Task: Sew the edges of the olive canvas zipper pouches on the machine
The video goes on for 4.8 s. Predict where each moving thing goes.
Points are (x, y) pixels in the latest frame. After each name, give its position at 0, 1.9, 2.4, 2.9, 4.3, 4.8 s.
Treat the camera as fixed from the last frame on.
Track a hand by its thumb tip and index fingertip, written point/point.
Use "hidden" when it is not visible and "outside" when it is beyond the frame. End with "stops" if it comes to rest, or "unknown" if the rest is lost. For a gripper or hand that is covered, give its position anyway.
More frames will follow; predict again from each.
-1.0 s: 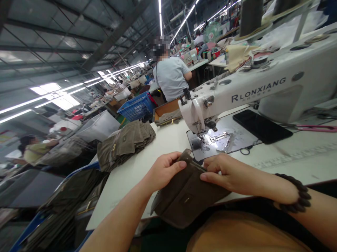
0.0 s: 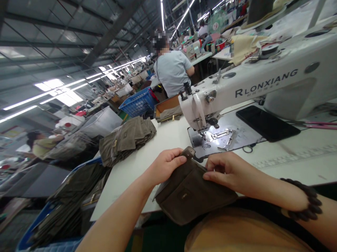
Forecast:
olive canvas zipper pouch: (190, 190) (192, 167) (193, 166) (191, 166) (193, 156) (193, 153)
left hand: (190, 158)/(190, 161) (198, 143)/(198, 145) (196, 142)/(196, 144) (197, 142)/(196, 144) (194, 135)/(196, 134) unknown

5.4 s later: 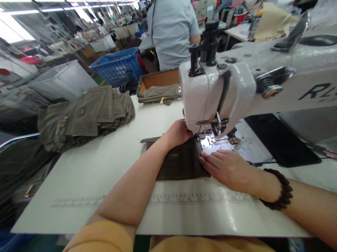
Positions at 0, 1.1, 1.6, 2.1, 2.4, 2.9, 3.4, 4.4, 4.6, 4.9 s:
olive canvas zipper pouch: (179, 160) (179, 160) (179, 156) (168, 150) (167, 143) (167, 145) (169, 147) (168, 140) (168, 134) (166, 129)
left hand: (193, 132)/(197, 130) (192, 132)/(199, 129) (190, 126)/(195, 126) (195, 167)/(198, 148) (191, 166)/(198, 156) (198, 158)/(200, 157) (202, 167)/(203, 165) (197, 161)/(201, 157) (195, 153)/(199, 150) (194, 145)/(197, 143)
right hand: (209, 164)/(201, 161) (209, 166)/(200, 160) (207, 156)/(200, 152) (229, 160)/(219, 152) (215, 149)/(220, 145) (211, 170)/(208, 166) (209, 169)/(215, 173) (207, 165)/(206, 160) (205, 159)/(203, 152) (205, 159)/(203, 152)

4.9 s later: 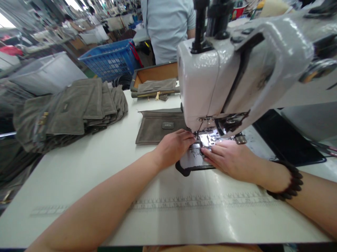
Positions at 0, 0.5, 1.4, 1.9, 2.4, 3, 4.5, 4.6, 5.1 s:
olive canvas zipper pouch: (162, 127) (162, 126) (176, 191) (180, 181) (184, 189) (174, 168) (187, 196) (187, 196) (186, 192)
left hand: (193, 144)/(196, 142) (193, 141)/(193, 142) (198, 158)/(196, 151) (195, 234)/(205, 220) (196, 233)/(207, 230) (173, 144)/(177, 148) outside/(218, 251) outside/(216, 250) outside
right hand: (205, 159)/(203, 152) (205, 159)/(202, 152) (207, 158)/(204, 153) (223, 242)/(220, 235) (224, 242)/(220, 214) (194, 182)/(190, 174) outside outside outside

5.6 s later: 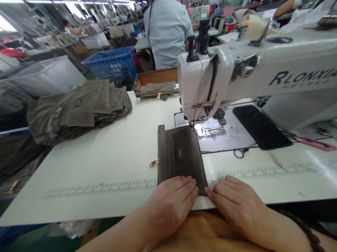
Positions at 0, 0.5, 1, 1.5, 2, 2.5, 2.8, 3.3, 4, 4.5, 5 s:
olive canvas zipper pouch: (180, 155) (178, 140) (175, 127) (172, 117) (171, 115) (170, 119) (170, 119) (165, 146) (169, 149) (168, 147) (166, 135)
left hand: (195, 200)/(201, 190) (192, 168)/(196, 164) (186, 148)/(191, 145) (184, 137)/(188, 133) (184, 135)/(187, 131) (185, 137)/(186, 135) (186, 137)/(187, 136) (192, 167)/(192, 150) (197, 163)/(201, 153) (196, 158)/(200, 153) (191, 142)/(197, 139)
right hand: (215, 197)/(210, 200) (208, 168)/(206, 172) (202, 150)/(198, 147) (201, 145)/(195, 140) (200, 144)/(195, 140) (200, 145)/(195, 140) (200, 145)/(195, 140) (200, 160)/(196, 150) (212, 160)/(206, 157) (208, 158)/(206, 160) (202, 140)/(201, 138)

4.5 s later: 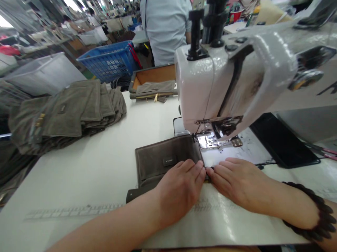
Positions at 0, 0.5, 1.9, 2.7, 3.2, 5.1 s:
olive canvas zipper pouch: (166, 163) (164, 148) (163, 143) (162, 137) (162, 137) (149, 90)
olive canvas zipper pouch: (53, 113) (53, 113) (53, 113) (53, 113) (53, 113) (33, 119)
left hand: (200, 180)/(205, 171) (194, 157)/(200, 152) (193, 159)/(196, 157) (193, 151)/(193, 149) (192, 152)/(195, 149) (70, 143)/(49, 120)
right hand: (214, 180)/(212, 180) (207, 157)/(206, 152) (205, 154)/(203, 155) (207, 147)/(199, 147) (206, 147)/(199, 147) unknown

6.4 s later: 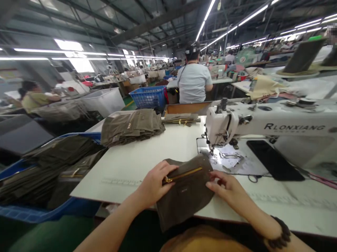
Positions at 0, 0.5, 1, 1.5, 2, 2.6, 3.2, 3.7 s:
olive canvas zipper pouch: (184, 189) (193, 207) (203, 199) (206, 201) (200, 194) (193, 181) (196, 173) (200, 159)
left hand: (171, 182)/(178, 170) (193, 186)/(199, 171) (202, 173)/(203, 172) (205, 170)/(201, 171) (202, 164)/(195, 170) (201, 160)/(198, 164) (204, 157)/(202, 159) unknown
right hand: (206, 181)/(202, 175) (209, 181)/(210, 192) (211, 186)/(225, 203) (212, 188)/(229, 205) (210, 184)/(221, 198) (218, 181)/(204, 175) (219, 175)/(211, 174) (219, 164)/(213, 163)

